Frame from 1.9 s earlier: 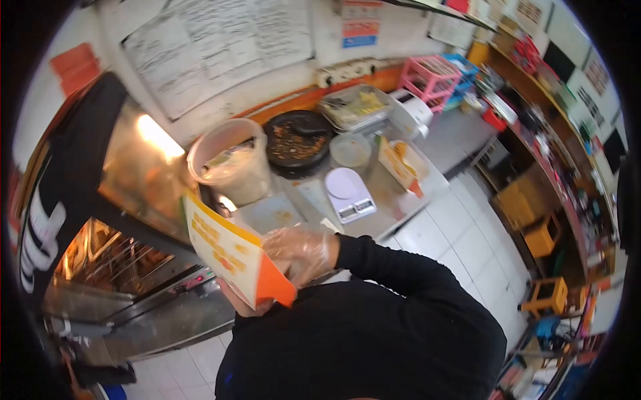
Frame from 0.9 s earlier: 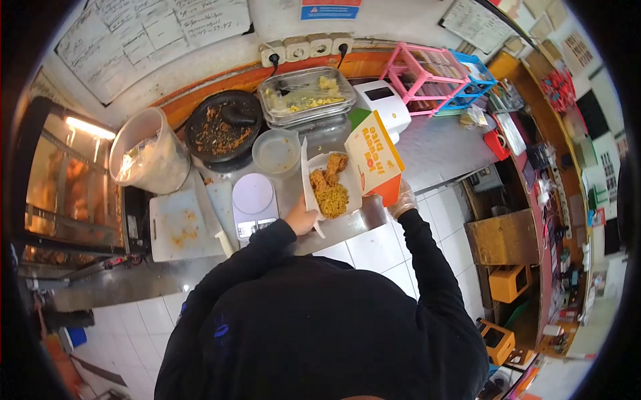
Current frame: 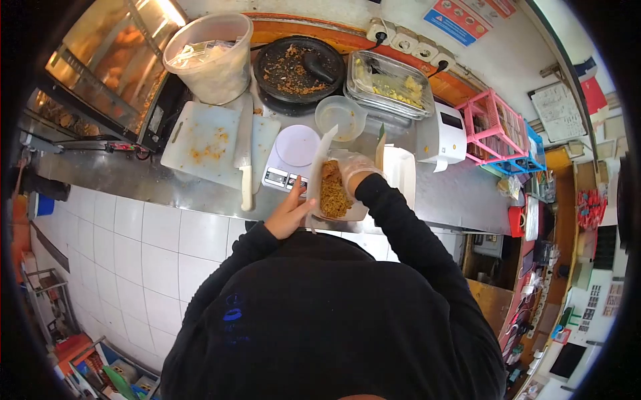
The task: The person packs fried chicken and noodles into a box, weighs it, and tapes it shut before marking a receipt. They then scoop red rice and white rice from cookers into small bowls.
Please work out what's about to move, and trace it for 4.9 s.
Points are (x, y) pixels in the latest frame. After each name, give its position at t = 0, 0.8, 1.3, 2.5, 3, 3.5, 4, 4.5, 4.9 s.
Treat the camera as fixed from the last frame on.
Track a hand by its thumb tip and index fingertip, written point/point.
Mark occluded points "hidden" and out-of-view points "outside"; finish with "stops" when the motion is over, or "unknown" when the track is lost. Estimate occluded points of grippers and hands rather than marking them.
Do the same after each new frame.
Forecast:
orange and white printed takeaway box: (397, 172) (397, 172) (397, 172) (397, 172) (397, 172) (397, 172) (397, 172) (390, 153) (382, 147)
fried chicken piece: hidden hidden (402, 138) hidden (388, 142) (388, 142) (388, 142) (388, 142) hidden
fried chicken piece: (330, 172) (330, 172) (330, 172) (335, 170) (335, 168) (400, 141) (389, 136) stops
left hand: (311, 204)/(301, 179) (256, 200)/(265, 195) (270, 188)/(280, 185) (308, 203)/(313, 180) (308, 205)/(314, 182) (298, 203)/(297, 187) (272, 201)/(282, 198) (274, 199)/(284, 199) (262, 198)/(272, 196)
right hand: (348, 174)/(346, 169) (358, 180)/(356, 169) (402, 146)/(412, 134) (332, 191)/(339, 158) (335, 187)/(339, 159) (392, 143)/(393, 135) (390, 153)/(393, 143) (375, 159)/(389, 149) (385, 123)/(398, 118)

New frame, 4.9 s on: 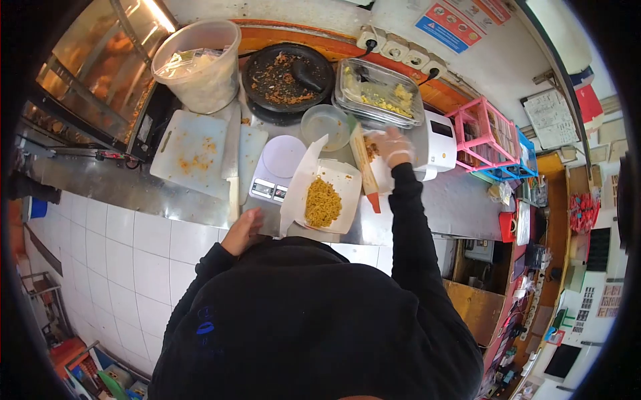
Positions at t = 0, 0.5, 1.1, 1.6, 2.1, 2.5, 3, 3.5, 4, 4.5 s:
takeaway box with noodles: (324, 195) (324, 195) (324, 195) (324, 195) (324, 195) (324, 195) (316, 191) (318, 211) (321, 222) (310, 214)
clear plastic bowl: (327, 127) (327, 127) (327, 127) (324, 124) (245, 132) (253, 150) (271, 139) stops
left hand: (248, 211)/(259, 208) (209, 206)/(225, 207) (135, 200)/(151, 201) (157, 205)/(175, 207) (231, 230)/(241, 224) (301, 257)/(304, 258) (302, 214)/(304, 218) (288, 223)/(290, 223) (293, 241)/(296, 232) (299, 236)/(289, 230)
right hand: (372, 135)/(386, 128) (302, 203)/(306, 198) (326, 138)/(336, 138) (326, 141)/(333, 136) (232, 165)/(239, 163) (252, 158)/(258, 147) (319, 161)/(328, 160) (344, 192)/(340, 189) (345, 196)/(349, 197) (340, 198)/(343, 199)

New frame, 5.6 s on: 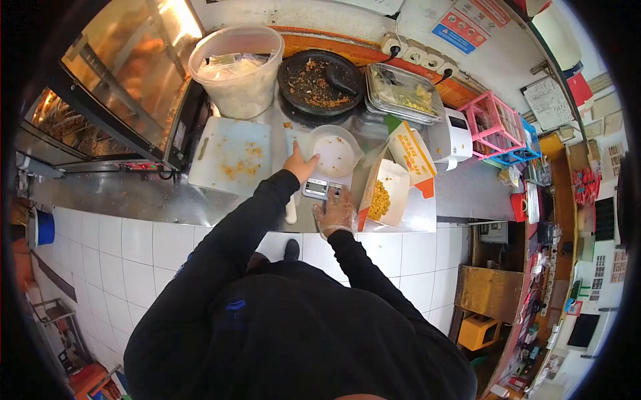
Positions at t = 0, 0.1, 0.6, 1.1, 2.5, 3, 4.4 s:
handful of crispy fried chicken bits: hidden hidden hidden hidden (54, 170) (325, 141) (330, 149)
left hand: (315, 156)/(294, 141) (308, 161)/(287, 145) (127, 185)/(131, 182) (94, 223)/(90, 215) (99, 207)/(100, 199) (146, 195)/(149, 186) (160, 200)/(164, 193)
right hand: (318, 206)/(334, 189) (320, 201)/(334, 188) (102, 195)/(92, 173) (66, 71)/(75, 51) (48, 184)/(38, 172) (317, 148)/(329, 142) (294, 140)/(306, 135)

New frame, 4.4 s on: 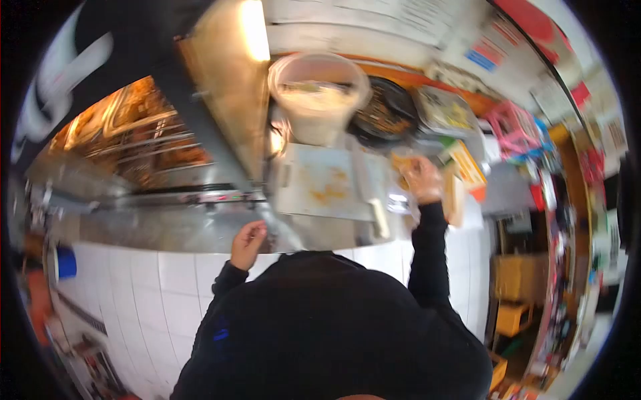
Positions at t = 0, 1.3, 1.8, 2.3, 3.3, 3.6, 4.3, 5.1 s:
clear plastic bowl: (404, 167) (407, 172) (481, 187) (486, 179) (412, 168) stops
handful of crispy fried chicken bits: (403, 167) (403, 167) (478, 190) (472, 192) hidden hidden hidden (454, 196)
left hand: (263, 232)/(263, 224) (294, 221)/(299, 220) (373, 217)/(374, 215) (375, 224)/(374, 221) (328, 156)/(305, 114) (297, 131)/(266, 82) unknown
right hand: (404, 167)/(411, 162) (410, 190)/(416, 191) (487, 205)/(492, 195) (487, 200)/(500, 187) (327, 147)/(363, 118) (296, 209)/(305, 177) (353, 149)/(347, 148) (467, 228)/(466, 225)

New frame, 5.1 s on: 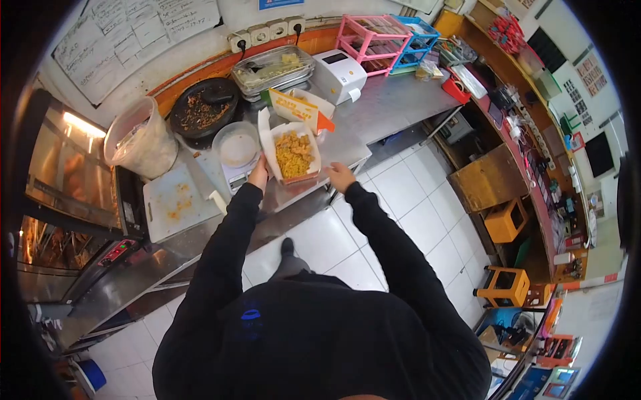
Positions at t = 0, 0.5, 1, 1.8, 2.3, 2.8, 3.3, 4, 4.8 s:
takeaway box with noodles: (291, 152) (284, 165) (401, 89) (418, 87) stops
handful of crispy fried chicken bits: (292, 143) (279, 151) (396, 82) (411, 89) stops
white paper order receipt: hidden hidden hidden (446, 67) (437, 88) stops
black pen: hidden hidden hidden (451, 77) (466, 67) (447, 88) stops
left hand: (260, 153)/(272, 154) (280, 185)/(289, 184) (399, 81)/(400, 81) (450, 70)/(446, 63) (441, 92)/(434, 83) stops
right hand: (323, 167)/(331, 163) (319, 156)/(316, 145) (421, 91)/(415, 88) (451, 78)/(450, 75) (462, 67)/(459, 66) (443, 88)/(441, 90) stops

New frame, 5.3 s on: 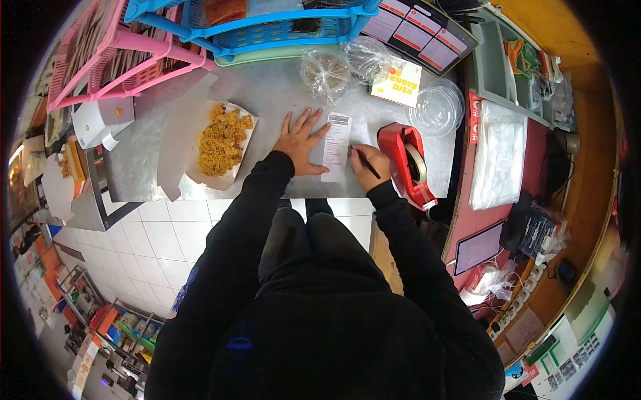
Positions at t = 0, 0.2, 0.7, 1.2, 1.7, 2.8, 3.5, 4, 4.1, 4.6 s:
black pen: (367, 163) (368, 175) (364, 179) (361, 186) (356, 191) (357, 181) (356, 195) (440, 171) (430, 156) (417, 132)
right hand: (354, 155)/(355, 149) (355, 165)/(357, 159) (352, 173)/(354, 167) (350, 181)/(351, 177) (344, 187)/(346, 184) (346, 176)/(349, 174) (345, 190)/(349, 186) (426, 155)/(429, 158) (415, 148)/(423, 149) (399, 150)/(416, 129)

